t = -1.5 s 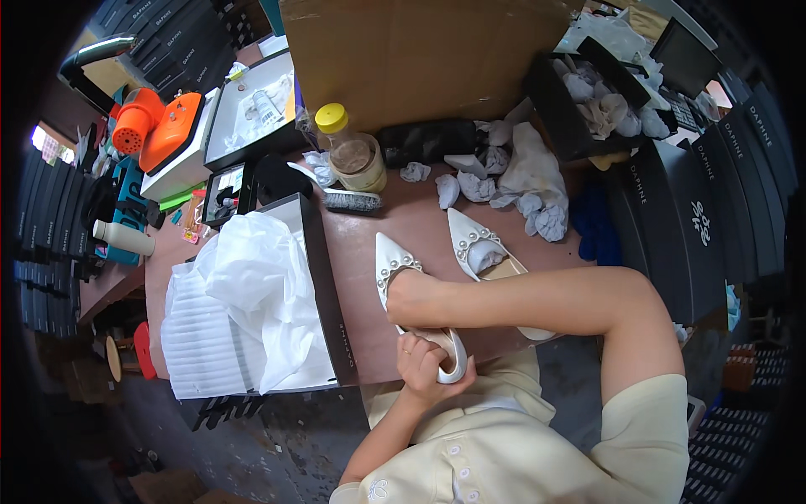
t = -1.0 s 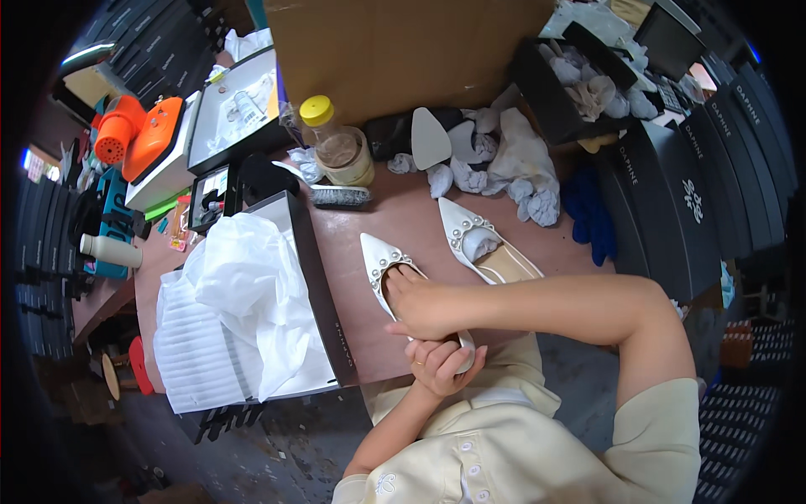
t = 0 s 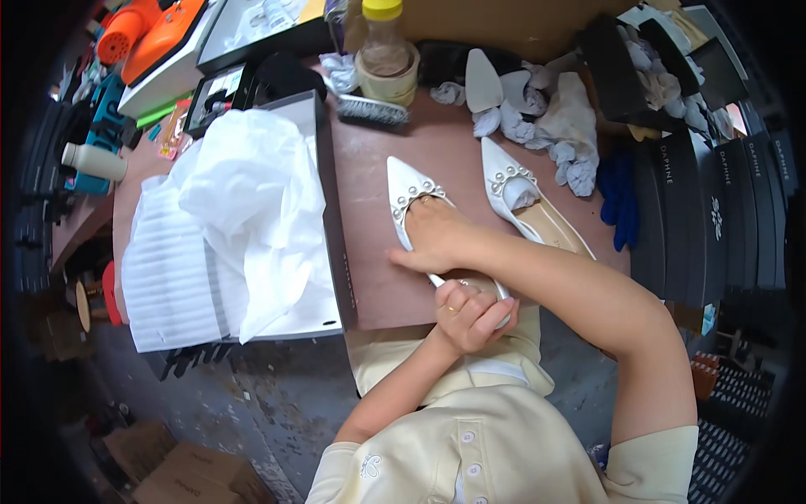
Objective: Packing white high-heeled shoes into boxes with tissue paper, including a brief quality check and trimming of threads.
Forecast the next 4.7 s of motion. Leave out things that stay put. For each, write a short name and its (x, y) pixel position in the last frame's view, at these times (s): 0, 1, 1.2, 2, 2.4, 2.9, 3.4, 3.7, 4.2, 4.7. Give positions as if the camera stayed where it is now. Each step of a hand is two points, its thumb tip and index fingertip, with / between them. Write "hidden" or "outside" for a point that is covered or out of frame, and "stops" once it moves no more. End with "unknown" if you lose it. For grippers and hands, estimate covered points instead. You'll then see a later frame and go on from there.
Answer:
white pearl-trimmed high heel (right of pair): (531, 205) (528, 214) (524, 228) (516, 224) (515, 223) (520, 229) (519, 220) (517, 221) (520, 221) (524, 236)
flat white toe insert: hidden hidden (512, 211) hidden hidden (532, 156) (455, 122) stops
curved white foam toe support: hidden hidden (518, 190) (434, 99) stops
crumpled paper wad: (520, 193) (500, 197) (541, 195) (426, 127) stops
left hand: (510, 298)/(507, 301) (561, 286)/(578, 263) (553, 300)/(566, 279) (560, 304)/(573, 285) (562, 306)/(573, 284) (562, 308)/(573, 283) (575, 310)/(579, 291) (573, 307)/(583, 301) (571, 302)/(579, 297) (551, 390)/(563, 382)
right hand: (391, 255)/(418, 221) (511, 197)/(511, 187) (542, 204)/(546, 184) (511, 225)/(515, 218) (518, 218)/(518, 211) (579, 187)/(575, 175) (483, 235)/(501, 215) (487, 247)/(501, 221) (484, 249)/(493, 222) (541, 220)/(525, 205)

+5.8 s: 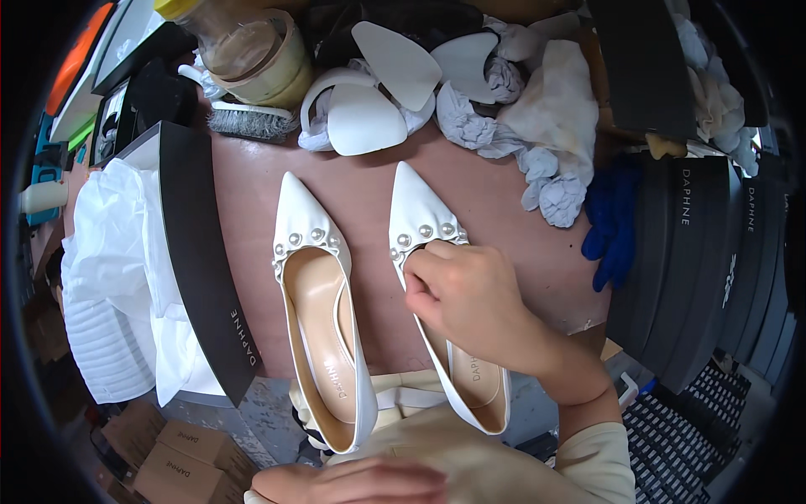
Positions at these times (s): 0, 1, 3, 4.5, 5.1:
white pearl-trimmed high heel (right of pair): (447, 302) (468, 302) (446, 480) outside outside
orange thread snips: hidden hidden (537, 470) (495, 503) outside
curved white foam toe support: (469, 63) (461, 96) (471, 114) stops
left hand: outside/(442, 496) (431, 361)/(428, 290) (453, 449)/(507, 427) (408, 499)/(469, 494) (411, 501)/(469, 497)
right hand: (417, 283)/(418, 279) (499, 108)/(492, 82) (553, 475)/(543, 452) outside outside

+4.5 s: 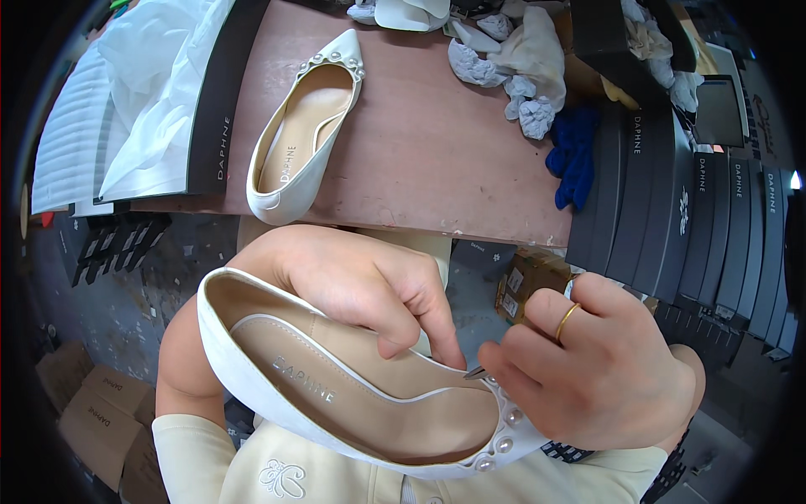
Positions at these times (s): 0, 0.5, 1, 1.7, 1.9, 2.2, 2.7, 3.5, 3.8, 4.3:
white pearl-trimmed high heel (left of pair): (304, 131) (304, 131) (304, 131) (304, 131) (304, 131) (304, 131) (314, 145) (330, 212) (301, 293) (305, 315)
white pearl-trimmed high heel (right of pair): (371, 384) (379, 391) (386, 389) (393, 363) (480, 251) (469, 166) stops
orange thread snips: (491, 367) (502, 375) (492, 385) (532, 330) (735, 257) (575, 189) (456, 108) (390, 78) (369, 177) (390, 215)
left hand: (372, 349)/(450, 367) (375, 357)/(449, 374) (386, 356)/(452, 373) (409, 321)/(465, 319) (449, 230)/(471, 195) (451, 199)/(450, 149) (297, 104)/(281, 104) (323, 151)/(348, 145) (329, 222)/(361, 227) (335, 251)/(362, 261)
right hand: (534, 371)/(521, 361) (537, 378)/(524, 355) (501, 384)/(494, 370) (538, 318)/(547, 300) (692, 218)/(682, 218) (556, 209)/(564, 170) (457, 124)/(444, 82) (406, 88)/(403, 48) (438, 165)/(386, 134) (456, 212)/(408, 175)

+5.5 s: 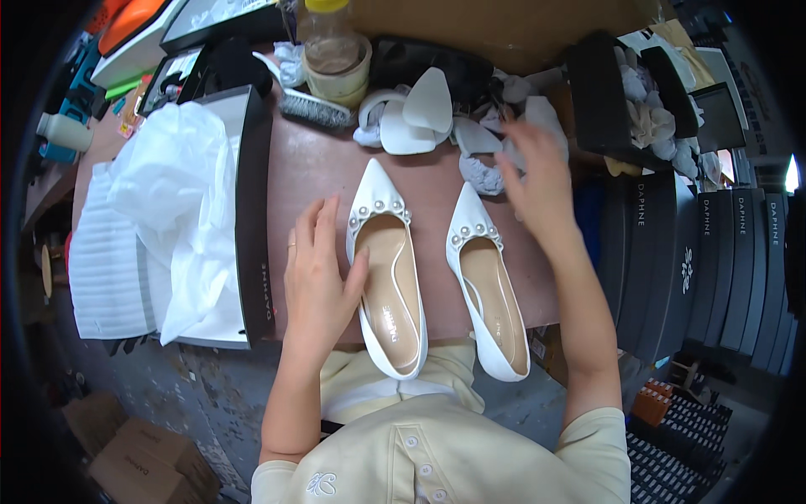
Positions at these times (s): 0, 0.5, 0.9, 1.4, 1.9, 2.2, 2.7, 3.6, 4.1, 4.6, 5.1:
flat white toe insert: (428, 101) (447, 81) (476, 273) (482, 264) stops
flat white toe insert: (404, 130) (410, 115) (395, 266) (395, 232) (390, 235) (391, 236) (390, 239) stops
curved white foam toe support: (475, 137) (475, 137) (475, 137) (475, 137) (475, 137) (475, 137) (475, 137) (439, 129) (375, 253) (372, 240) (385, 230)
curved white foam toe support: (378, 102) (378, 102) (378, 102) (378, 102) (407, 114) (507, 207) (479, 259) (470, 244) (486, 244) stops
crumpled paper wad: hidden (421, 130) (421, 130) (421, 130) (421, 130) (421, 130) (421, 130) (421, 130) (421, 130) (421, 130) (432, 151)
left hand: (355, 249)/(335, 201) (404, 140)/(412, 120) (371, 300)/(385, 278) (379, 242)/(373, 222) (402, 146)/(401, 140) (381, 260)/(389, 235) (407, 223)/(405, 218) (438, 166)/(427, 164) (399, 315)/(395, 288) (387, 305)/(393, 292) (368, 188)/(368, 155)
right hand: (504, 154)/(516, 127) (462, 122)/(460, 106) (483, 304)/(478, 281) (488, 196)/(492, 174) (437, 139)/(443, 107) (513, 217)/(523, 195) (503, 272)/(499, 257) (476, 252)/(475, 244) (397, 259)/(392, 243) (386, 232)/(378, 216) (449, 167)/(432, 137)

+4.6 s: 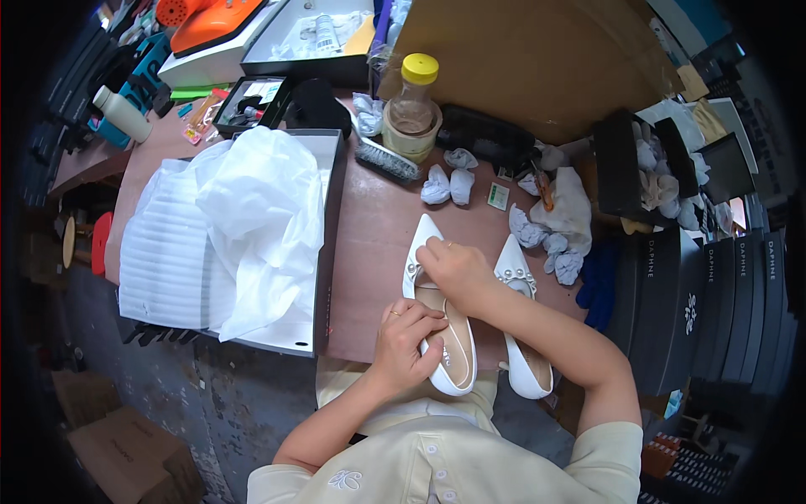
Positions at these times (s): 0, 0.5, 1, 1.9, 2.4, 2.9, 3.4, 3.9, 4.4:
white pearl-trimmed high heel (right of pair): (523, 321) (523, 321) (533, 316) (527, 286) (519, 315) stops
flat white toe insert: (515, 304) (515, 304) (540, 301) hidden hidden (511, 300) hidden hidden hidden
curved white foam toe support: (519, 286) (519, 286) (538, 292) hidden hidden hidden hidden hidden hidden
crumpled paper wad: (461, 186) (475, 208) (573, 280) (553, 262) (537, 275) (515, 291) stops
crumpled paper wad: (436, 185) (436, 185) (436, 185) (436, 185) (436, 185) (429, 187) (459, 297) (431, 291) (438, 290)
left hand: (435, 334)/(440, 323) (430, 234)/(433, 207) (570, 392)/(577, 373) (569, 373)/(563, 367) (501, 395)/(495, 360) (425, 278)/(426, 247) (423, 276)/(429, 245) (422, 274)/(421, 245) (421, 279)/(421, 251)
right hand: (436, 273)/(432, 258) (492, 223)/(481, 196) (565, 285)/(567, 258) (543, 269)/(548, 246) (488, 217)/(482, 182) (441, 193)/(456, 173) (448, 300)/(452, 274) (443, 305)/(450, 285) (444, 299)/(444, 272)

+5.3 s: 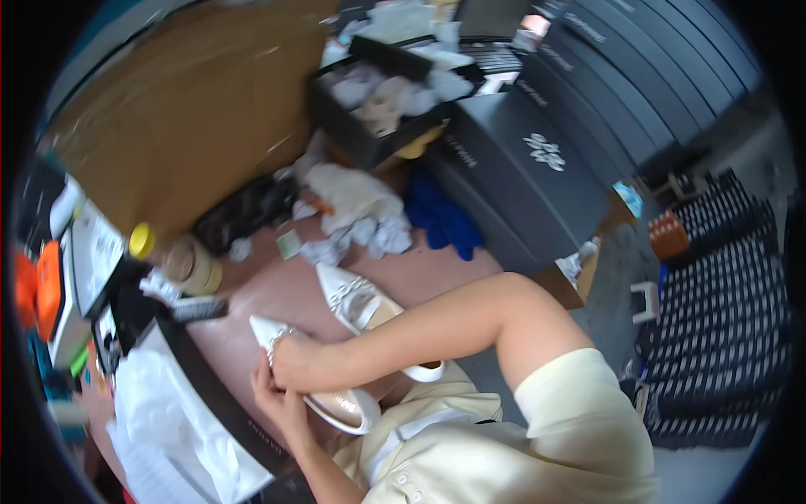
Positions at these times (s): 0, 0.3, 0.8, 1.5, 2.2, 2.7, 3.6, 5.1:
white pearl-trimmed high heel (left of pair): (315, 378) (312, 380) (311, 380) (316, 379) (316, 379) (316, 379) hidden (412, 310)
white tissue shoe bag: (157, 397) (157, 397) (157, 397) (157, 397) (138, 334) (313, 360) (301, 410) (247, 347)
left hand: (295, 368)/(264, 347) (286, 372)/(261, 348) (283, 377)/(260, 350) (274, 351)/(251, 329) (155, 433)/(142, 412) (275, 494)/(205, 462) (256, 489)/(228, 481) (269, 349)/(264, 356)
right hand: (296, 377)/(294, 372) (286, 364)/(281, 354) (278, 344)/(268, 323) (391, 241)/(393, 212) (405, 353)/(381, 284) (368, 366)/(347, 353) (315, 453)/(297, 444) (527, 330)/(485, 337)

